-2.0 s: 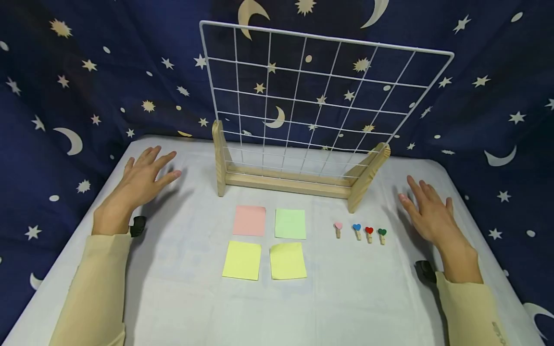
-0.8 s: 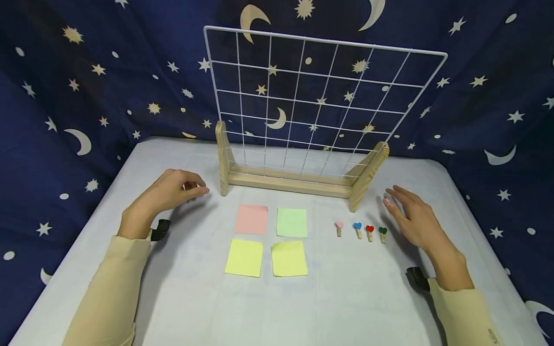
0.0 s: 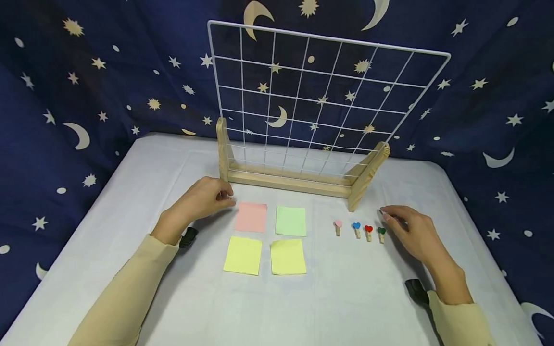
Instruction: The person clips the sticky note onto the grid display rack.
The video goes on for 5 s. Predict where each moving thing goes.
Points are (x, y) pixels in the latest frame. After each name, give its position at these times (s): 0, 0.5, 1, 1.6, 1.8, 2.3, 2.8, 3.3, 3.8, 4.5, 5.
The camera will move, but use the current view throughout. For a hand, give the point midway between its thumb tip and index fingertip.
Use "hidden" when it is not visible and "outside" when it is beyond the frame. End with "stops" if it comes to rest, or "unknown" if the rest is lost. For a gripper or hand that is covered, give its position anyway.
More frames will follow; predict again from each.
pink sticky note: (251, 217) (251, 217) (251, 217) (251, 217) (251, 217) (251, 217) (251, 217) (251, 216) (250, 214) (250, 202) (248, 186)
green heart clothespin: (381, 234) (381, 234) (381, 234) (381, 234) (381, 234) (380, 235) (381, 235) (382, 235) (383, 230) (362, 209) (329, 190)
left hand: (241, 201) (249, 206) (248, 209) (247, 207) (247, 208) (247, 208) (247, 208) (246, 205) (246, 202) (247, 191) (243, 178)
right hand: (394, 212) (395, 215) (396, 217) (391, 225) (391, 227) (388, 229) (390, 230) (389, 230) (394, 227) (375, 208) (338, 189)

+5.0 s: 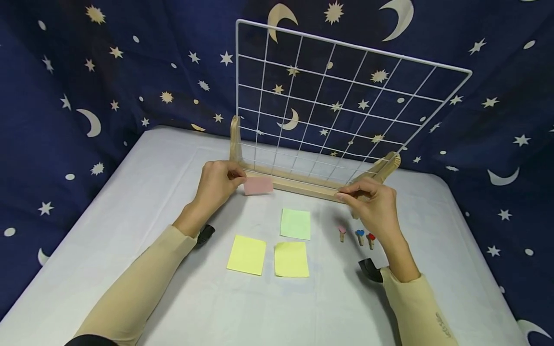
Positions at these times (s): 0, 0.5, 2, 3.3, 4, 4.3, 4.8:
pink sticky note: (258, 185) (259, 174) (257, 162) stops
green heart clothespin: (338, 195) (306, 175) (266, 150) stops
left hand: (254, 178) (254, 166) (252, 150) stops
right hand: (348, 195) (318, 175) (276, 147) stops

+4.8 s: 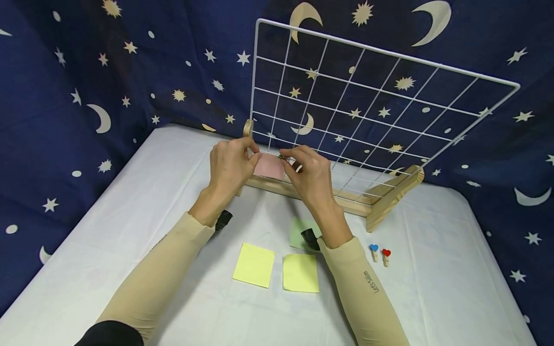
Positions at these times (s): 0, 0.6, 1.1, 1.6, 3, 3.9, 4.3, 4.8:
left hand: (267, 152) (270, 154) (267, 160) (273, 171) (299, 207) (305, 220) stops
right hand: (290, 155) (297, 157) (313, 163) (341, 183) (394, 221) (401, 239) (398, 244) (397, 249)

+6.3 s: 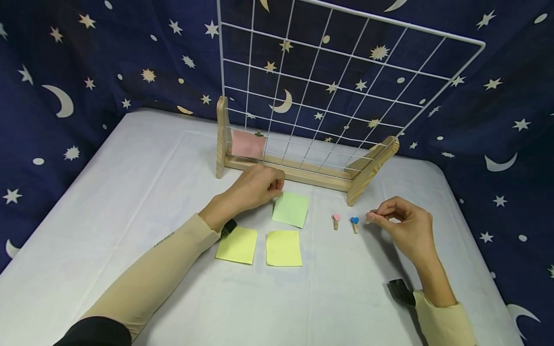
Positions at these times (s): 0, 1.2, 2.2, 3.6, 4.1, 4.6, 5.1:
green sticky note: (290, 210) (289, 186) (288, 164) (289, 156) stops
red heart clothespin: (370, 217) (348, 191) (317, 159) (299, 143) (293, 144) (294, 143) (296, 147)
left hand: (288, 192) (286, 175) (286, 154) (285, 144) stops
right hand: (385, 216) (369, 194) (337, 165) (317, 149) (310, 150) stops

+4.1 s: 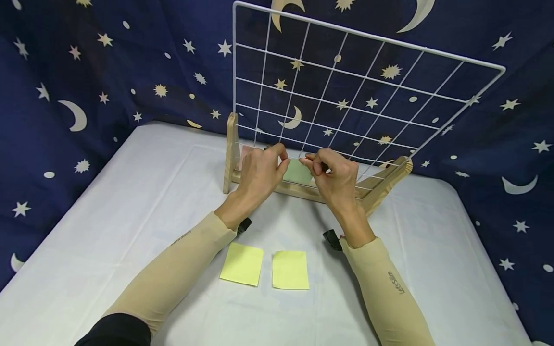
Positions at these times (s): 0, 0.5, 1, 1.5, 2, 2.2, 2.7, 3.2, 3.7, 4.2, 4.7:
left hand: (295, 159) (294, 159) (293, 159) (293, 159) (290, 154) (286, 154) (282, 165) (262, 177) (253, 184) (246, 200) (249, 232)
right hand: (321, 167) (321, 166) (323, 169) (331, 173) (338, 176) (342, 179) (356, 200) (381, 210) (388, 215) (392, 219) (395, 224)

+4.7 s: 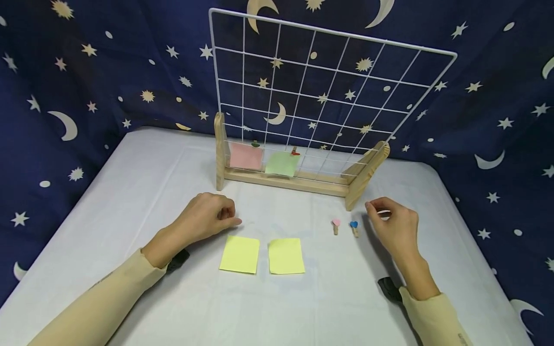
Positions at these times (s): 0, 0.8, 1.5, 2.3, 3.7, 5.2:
yellow sticky note: (240, 254) (240, 254) (240, 254) (240, 255) (241, 247) (270, 205)
blue heart clothespin: (354, 228) (354, 228) (354, 228) (354, 227) (354, 221) (341, 189)
left hand: (243, 224) (237, 243) (238, 245) (239, 244) (240, 235) (266, 198)
right hand: (378, 205) (377, 207) (365, 217) (363, 225) (363, 217) (355, 187)

